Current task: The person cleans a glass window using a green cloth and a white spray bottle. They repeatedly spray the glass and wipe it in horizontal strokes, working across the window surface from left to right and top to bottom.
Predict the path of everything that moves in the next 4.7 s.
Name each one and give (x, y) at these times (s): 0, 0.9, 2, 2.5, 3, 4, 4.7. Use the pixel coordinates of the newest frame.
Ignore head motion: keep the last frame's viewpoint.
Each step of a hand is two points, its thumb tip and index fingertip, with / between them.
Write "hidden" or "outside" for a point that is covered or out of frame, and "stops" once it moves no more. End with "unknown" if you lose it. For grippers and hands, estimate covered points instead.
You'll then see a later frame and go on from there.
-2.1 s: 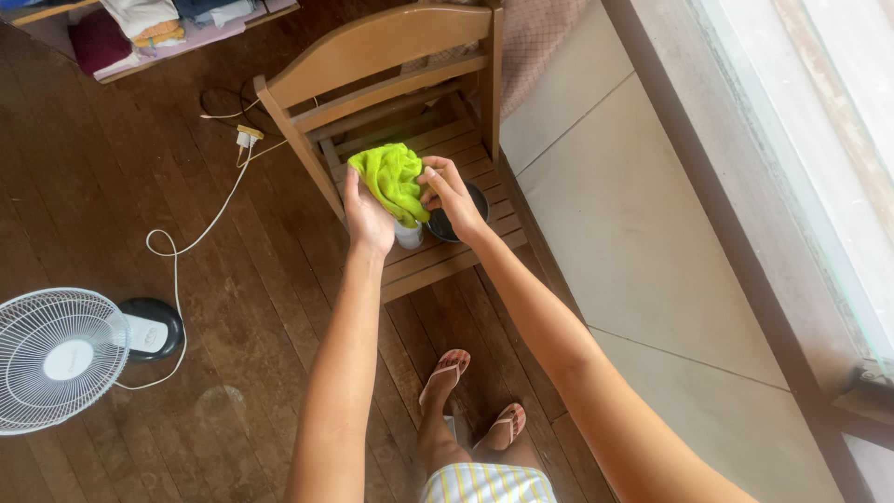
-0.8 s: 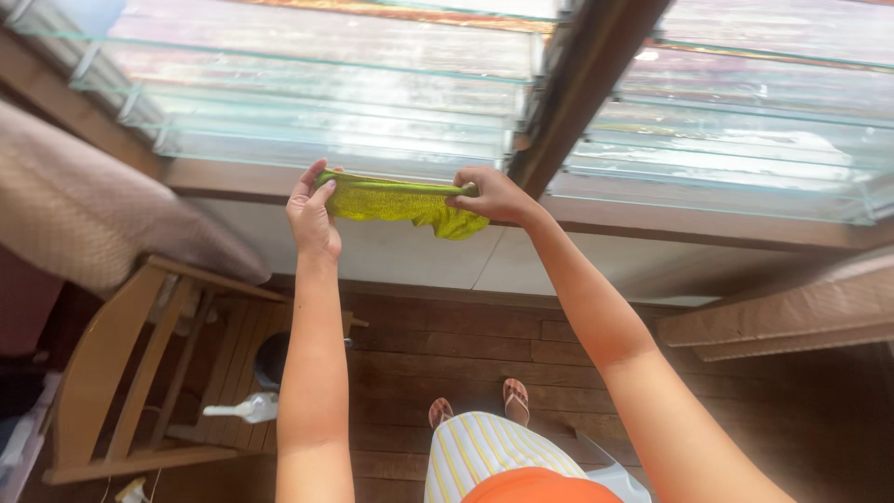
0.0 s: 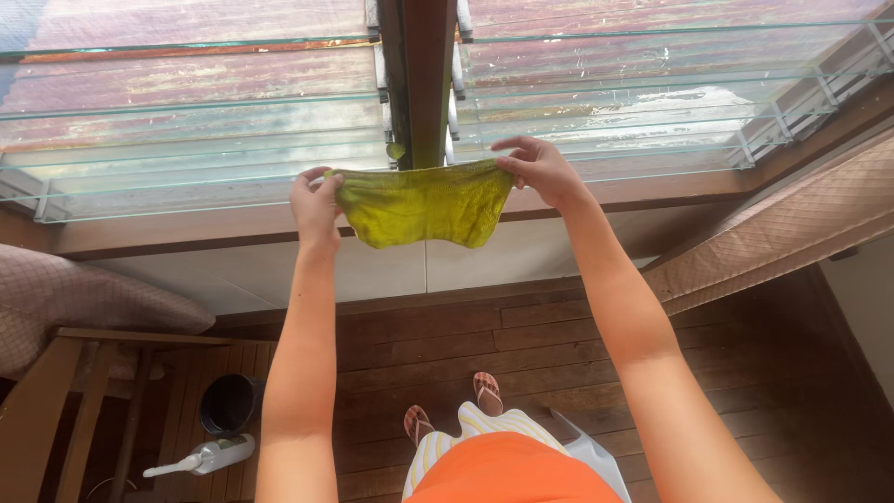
green cloth: (423, 205) (465, 206) (478, 219) (453, 187) (474, 183) (440, 192) (278, 229)
left hand: (338, 177)/(328, 169) (450, 201)/(444, 198) (437, 164)/(425, 137) (426, 194)/(458, 186) (415, 163)/(461, 152) (429, 211)/(433, 195) (218, 269)/(269, 224)
right hand: (499, 162)/(493, 151) (483, 164)/(471, 162) (473, 163)/(472, 162) (403, 225)/(405, 218) (493, 138)/(489, 135) (431, 160)/(430, 155) (246, 257)/(245, 244)

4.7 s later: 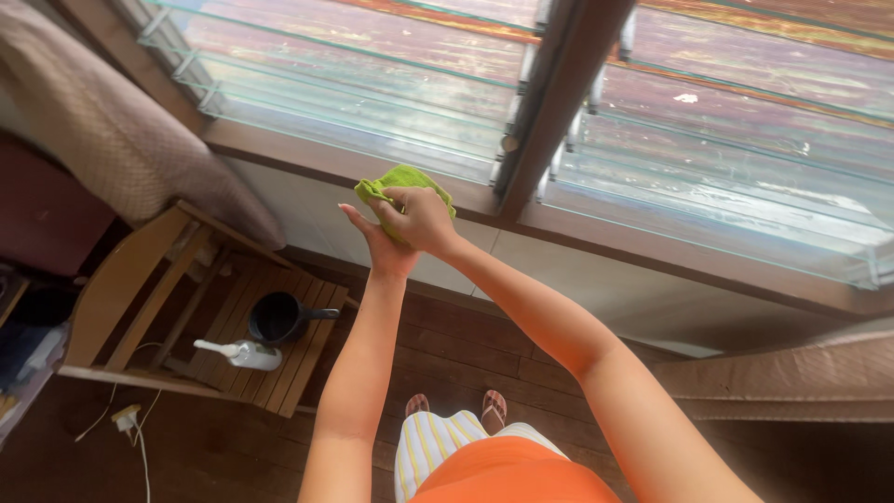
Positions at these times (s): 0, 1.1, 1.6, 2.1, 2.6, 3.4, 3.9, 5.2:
green cloth: (404, 190) (226, 388) (205, 435) (192, 427) (255, 315) (645, 276) (611, 244) (633, 225)
white spray bottle: (246, 355) hidden (244, 404) (233, 391) (265, 325) (705, 336) (733, 341) (760, 332)
left hand: (344, 208)/(395, 184) (203, 385)/(216, 373) (197, 438)/(208, 417) (176, 431)/(190, 410) (240, 311)/(264, 291) (640, 261)/(656, 266) (615, 246)/(597, 234) (634, 226)/(626, 204)
right hand: (375, 204)/(375, 193) (205, 382)/(207, 381) (263, 404)/(246, 378) (246, 376)/(254, 367) (285, 292)/(290, 286) (688, 271)/(681, 253) (675, 283)/(680, 282) (702, 293)/(702, 293)

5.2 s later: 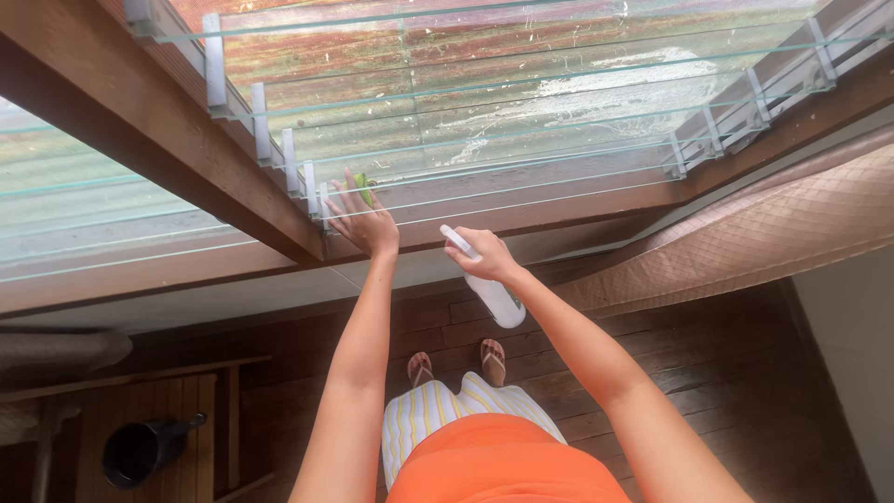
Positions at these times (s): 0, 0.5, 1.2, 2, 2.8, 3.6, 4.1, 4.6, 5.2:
green cloth: (363, 194) (379, 199) (425, 202) (417, 193) (348, 196) (401, 189) (584, 167) (569, 168) (394, 190)
white spray bottle: (490, 288) (523, 286) (482, 283) (370, 310) (345, 305) (380, 297) (454, 286) (460, 288) (377, 293)
left hand: (371, 192)/(348, 171) (390, 202)/(358, 180) (453, 254)/(431, 215) (382, 270)/(374, 249) (356, 273)/(332, 249) (395, 268)/(376, 239) (480, 259)/(469, 229) (483, 260)/(469, 237) (388, 264)/(363, 235)
right hand: (449, 251)/(453, 248) (480, 248)/(487, 246) (449, 241)/(450, 233) (406, 209)/(417, 173) (346, 227)/(335, 194) (390, 217)/(380, 183) (566, 183)/(575, 152) (544, 177)/(560, 149) (370, 216)/(374, 179)

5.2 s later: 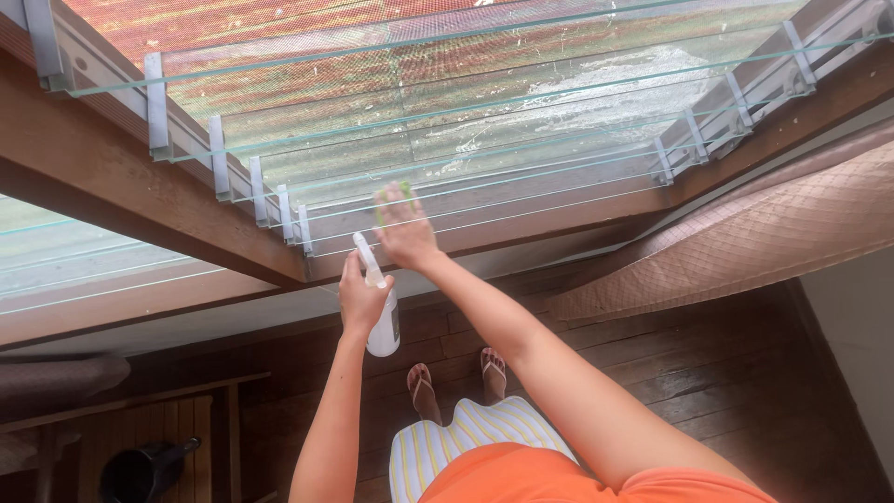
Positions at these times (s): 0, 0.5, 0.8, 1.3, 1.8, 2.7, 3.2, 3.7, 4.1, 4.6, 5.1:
green cloth: (397, 203) (461, 195) (528, 182) (606, 167) (635, 162) (647, 172) (561, 179) (634, 170) (531, 187) (557, 175) (466, 194)
white spray bottle: (380, 307) (420, 298) (454, 294) (489, 289) (503, 288) (554, 283) (510, 286) (499, 287) (470, 299) (420, 302) (384, 316)
left hand: (391, 278)/(366, 249) (437, 271)/(416, 236) (473, 269)/(458, 233) (511, 266)/(492, 228) (526, 264)/(505, 226) (588, 257)/(574, 235) (534, 256)/(516, 224) (522, 258)/(503, 225) (489, 268)/(467, 236) (434, 271)/(411, 240) (396, 285)/(374, 255)
right hand: (374, 228)/(377, 192) (450, 217)/(444, 185) (514, 200)/(512, 168) (591, 185)/(595, 153) (616, 172)/(632, 144) (628, 183)/(639, 157) (543, 202)/(544, 168) (609, 177)/(628, 151) (502, 198)/(517, 166) (537, 187)/(545, 155) (445, 208)/(454, 174)

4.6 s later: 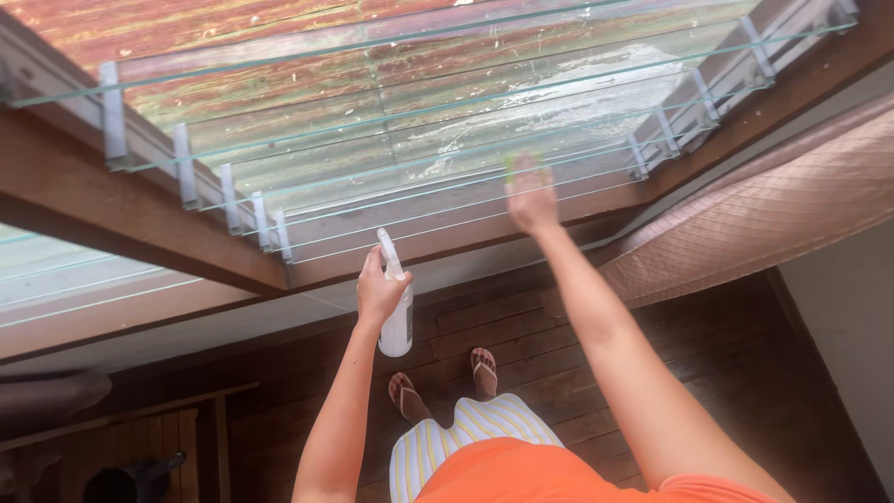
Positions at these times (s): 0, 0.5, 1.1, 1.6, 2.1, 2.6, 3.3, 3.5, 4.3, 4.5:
green cloth: (527, 173) (438, 196) (335, 221) (383, 211) (410, 205) (324, 230) (310, 217) (311, 218) (326, 213) (328, 218)
white spray bottle: (395, 307) (359, 323) (333, 348) (343, 337) (343, 331) (326, 338) (327, 340) (327, 342) (331, 337) (334, 335)
left hand: (408, 275)/(384, 245) (369, 291)/(347, 262) (342, 315)/(316, 287) (354, 304)/(330, 275) (354, 302)/(332, 272) (334, 306)/(310, 278) (336, 310)/(310, 282) (336, 310)/(310, 282) (340, 306)/(312, 278) (343, 304)/(317, 276)
right hand: (509, 185)/(514, 154) (418, 211)/(425, 177) (327, 266)/(308, 217) (386, 226)/(368, 202) (401, 234)/(395, 192) (305, 266)/(286, 231) (302, 236)/(289, 225) (309, 236)/(292, 229) (310, 233)/(300, 206) (314, 252)/(302, 220)

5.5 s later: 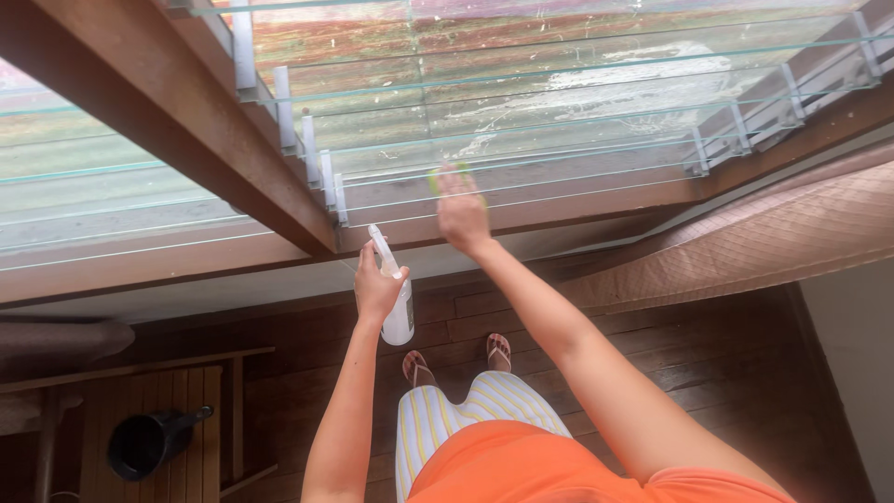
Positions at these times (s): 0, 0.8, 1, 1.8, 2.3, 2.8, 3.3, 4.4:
green cloth: (451, 184) (377, 206) (378, 202) (367, 184) (367, 172) (469, 170) (501, 171) (651, 149)
white spray bottle: (395, 298) (370, 303) (369, 304) (367, 304) (370, 305) (398, 298) (458, 286) (537, 271)
left hand: (405, 270)/(382, 238) (382, 277)/(357, 246) (381, 277)/(355, 246) (378, 277)/(352, 244) (382, 278)/(360, 246) (412, 272)/(394, 237) (476, 264)/(466, 224) (557, 254)/(548, 214)
right hand: (442, 201)/(439, 170) (364, 229)/(342, 209) (380, 220)/(356, 210) (359, 206)/(346, 192) (363, 194)/(353, 167) (464, 190)/(461, 159) (494, 198)/(495, 171) (637, 162)/(651, 138)

